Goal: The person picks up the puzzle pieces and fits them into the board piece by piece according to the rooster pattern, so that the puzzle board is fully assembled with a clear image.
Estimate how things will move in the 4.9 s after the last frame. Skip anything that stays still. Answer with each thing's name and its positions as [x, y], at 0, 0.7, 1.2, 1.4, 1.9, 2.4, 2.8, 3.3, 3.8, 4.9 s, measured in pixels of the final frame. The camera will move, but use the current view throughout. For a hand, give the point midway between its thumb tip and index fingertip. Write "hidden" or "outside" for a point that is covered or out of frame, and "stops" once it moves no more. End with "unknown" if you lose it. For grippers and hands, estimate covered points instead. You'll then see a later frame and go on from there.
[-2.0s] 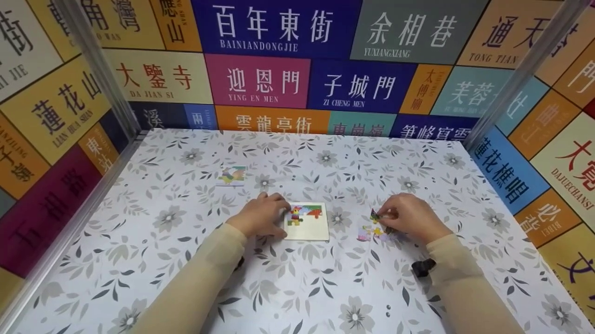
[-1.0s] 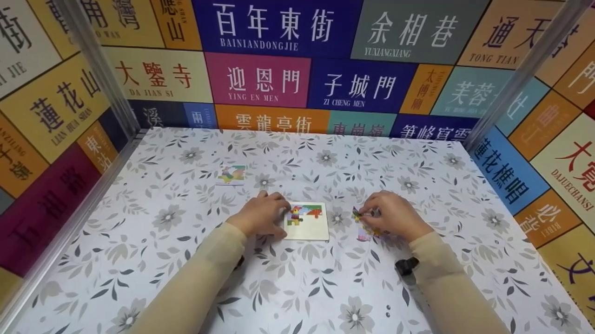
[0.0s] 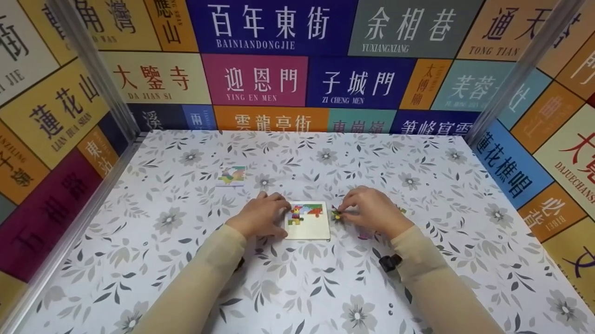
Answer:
dark green puzzle piece: [337, 215] [318, 217] [308, 220] stops
right hand: [346, 210] [327, 214] [318, 216] [315, 216] [314, 216] [315, 217] [323, 215] [344, 213] [362, 210] [385, 208]

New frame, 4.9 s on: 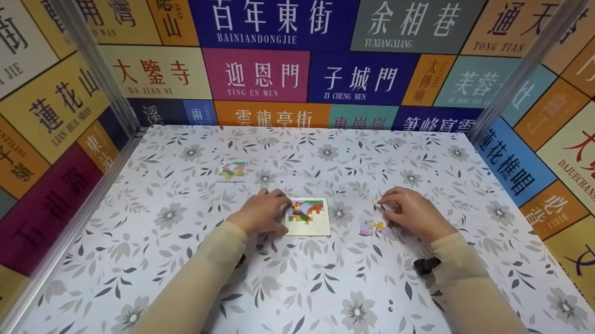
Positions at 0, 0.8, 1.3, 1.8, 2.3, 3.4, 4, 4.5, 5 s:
orange puzzle piece: [398, 208] [398, 208] [397, 208] [398, 209] [397, 210] [391, 209] [379, 209] [368, 208] [356, 211]
right hand: [386, 204] [404, 202] [406, 204] [407, 204] [406, 206] [400, 209] [389, 209] [378, 207] [367, 210]

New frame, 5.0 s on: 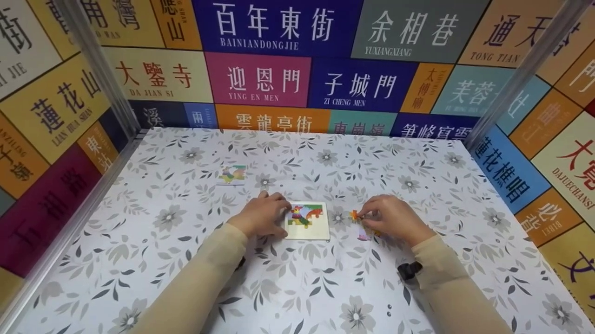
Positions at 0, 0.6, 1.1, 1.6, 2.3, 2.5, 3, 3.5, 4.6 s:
orange puzzle piece: [355, 215] [340, 218] [329, 216] [319, 218] stops
right hand: [366, 214] [350, 217] [340, 215] [331, 218] [325, 219] [324, 219] [322, 218] [320, 218] [335, 216]

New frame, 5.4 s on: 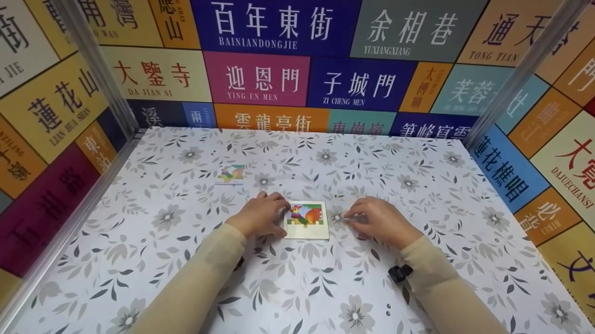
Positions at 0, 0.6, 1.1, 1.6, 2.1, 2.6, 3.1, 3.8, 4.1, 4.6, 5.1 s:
pink and lilac puzzle piece: hidden [362, 234] [362, 234] [363, 233] [362, 233] [354, 231] [340, 229] [317, 230] [309, 230] [295, 230] [292, 229]
right hand: [353, 217] [362, 220] [365, 227] [368, 230] [368, 230] [357, 229] [345, 227] [323, 229] [316, 230] [303, 229] [301, 228]

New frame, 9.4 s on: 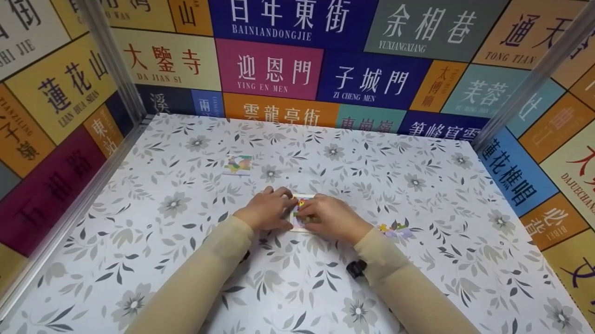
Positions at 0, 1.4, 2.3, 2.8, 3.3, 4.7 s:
right hand: [307, 217] [310, 219] [332, 222] [344, 221] [354, 220] [390, 224]

